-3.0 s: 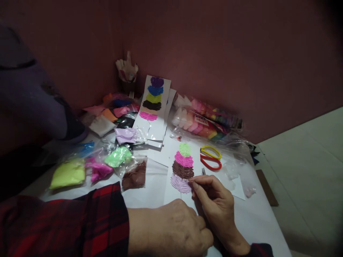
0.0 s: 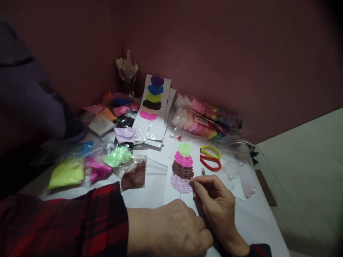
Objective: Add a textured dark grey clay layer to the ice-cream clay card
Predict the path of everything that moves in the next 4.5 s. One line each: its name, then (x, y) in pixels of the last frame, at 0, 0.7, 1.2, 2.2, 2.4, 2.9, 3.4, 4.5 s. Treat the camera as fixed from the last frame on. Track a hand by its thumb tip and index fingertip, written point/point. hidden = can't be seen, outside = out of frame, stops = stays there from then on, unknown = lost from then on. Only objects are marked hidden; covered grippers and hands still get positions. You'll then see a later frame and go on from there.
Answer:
wooden toothpick: (190, 180) (193, 180) (194, 180) (195, 179) (196, 179) (197, 179) (191, 180) (194, 180)
right hand: (195, 182)/(195, 183) (196, 181)/(198, 183) (198, 180)/(200, 182) (200, 180)/(201, 182) (201, 180)/(202, 182) (205, 180)/(206, 182) (197, 183)/(197, 184) (199, 180)/(200, 182)

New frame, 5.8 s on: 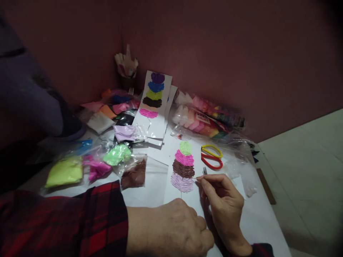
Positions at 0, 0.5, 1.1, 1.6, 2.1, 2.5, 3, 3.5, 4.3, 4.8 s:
wooden toothpick: (196, 178) (196, 179) (197, 178) (196, 178) (197, 179) (196, 179) (196, 179) (194, 179) (207, 187) (209, 204)
left hand: (199, 246)/(196, 241) (199, 243)/(196, 240) (198, 245)/(196, 241) (198, 244)/(195, 241) (198, 246)/(195, 241) (200, 247)/(197, 242) (200, 247)/(197, 242) (198, 244)/(196, 241) (202, 192)/(207, 182) (202, 203)/(201, 212)
right hand: (202, 179)/(203, 180) (200, 178)/(202, 180) (201, 178)/(203, 180) (201, 179)/(203, 180) (203, 178)/(205, 181) (201, 178)/(203, 180) (201, 178)/(203, 181) (201, 182)/(201, 183) (219, 187)/(216, 192) (223, 202)/(213, 213)

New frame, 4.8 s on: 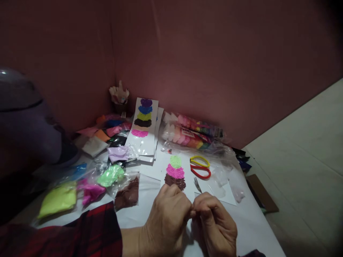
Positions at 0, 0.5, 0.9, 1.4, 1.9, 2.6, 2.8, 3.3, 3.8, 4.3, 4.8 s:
wooden toothpick: (192, 209) (209, 179) (209, 182) (209, 187) stops
left hand: (189, 210)/(190, 220) (208, 232)/(197, 231) outside outside outside outside/(188, 256) (200, 255)/outside outside (197, 256)/outside outside (198, 255)/outside
right hand: (206, 207)/(199, 219) (209, 179)/(207, 182) (196, 192)/(198, 197) (191, 199)/(188, 205) (186, 205)/(187, 216) (186, 207)/(184, 214) (185, 208)/(182, 214) (192, 204)/(189, 205) stops

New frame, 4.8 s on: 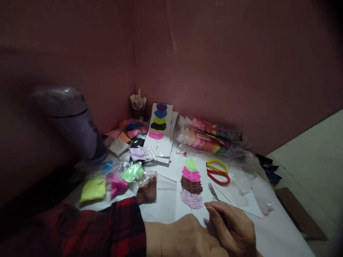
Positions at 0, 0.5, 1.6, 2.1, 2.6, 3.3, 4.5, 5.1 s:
bag of dark grey clay: hidden hidden hidden hidden hidden hidden (126, 132) (188, 204)
bag of lilac clay: (139, 153) (139, 153) (139, 153) (139, 153) (139, 153) (140, 153) hidden (119, 156)
left hand: outside outside/(215, 248) (125, 134)/(125, 137) (118, 125)/(121, 129) (123, 123)/(121, 125) (137, 157)/(145, 149) (121, 135)/(122, 135) (187, 208)/(177, 188)
right hand: (212, 209)/(207, 209) (233, 202)/(226, 204) (233, 211)/(231, 215) (225, 214)/(220, 224) (219, 214)/(217, 224) (217, 213)/(215, 221) (201, 225)/(200, 231) (209, 224)/(200, 232)

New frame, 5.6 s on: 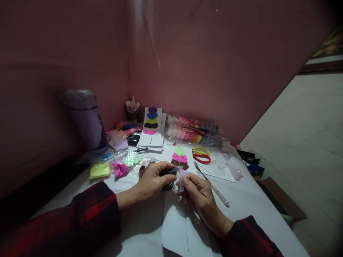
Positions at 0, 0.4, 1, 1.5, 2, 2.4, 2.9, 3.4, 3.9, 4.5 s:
bag of dark grey clay: (171, 177) (171, 177) (175, 175) (183, 173) (180, 170) (169, 177) (171, 186) (172, 188) (172, 191) (174, 192)
left hand: (178, 178)/(178, 173) (176, 179)/(179, 173) (174, 171)/(172, 172) (174, 186)/(178, 189) (170, 182)/(171, 188) (176, 191)/(176, 200) (177, 182)/(178, 184) (177, 181)/(180, 183) (180, 175)/(179, 182) (180, 176)/(177, 184)
right hand: (184, 177)/(181, 190) (181, 180)/(182, 189) (185, 179)/(184, 186) (183, 189)/(180, 192) (188, 191)/(180, 186) (186, 187)/(181, 184) (189, 186)/(183, 181) (182, 187)/(181, 183) (183, 185)/(180, 176) (183, 184)/(180, 177)

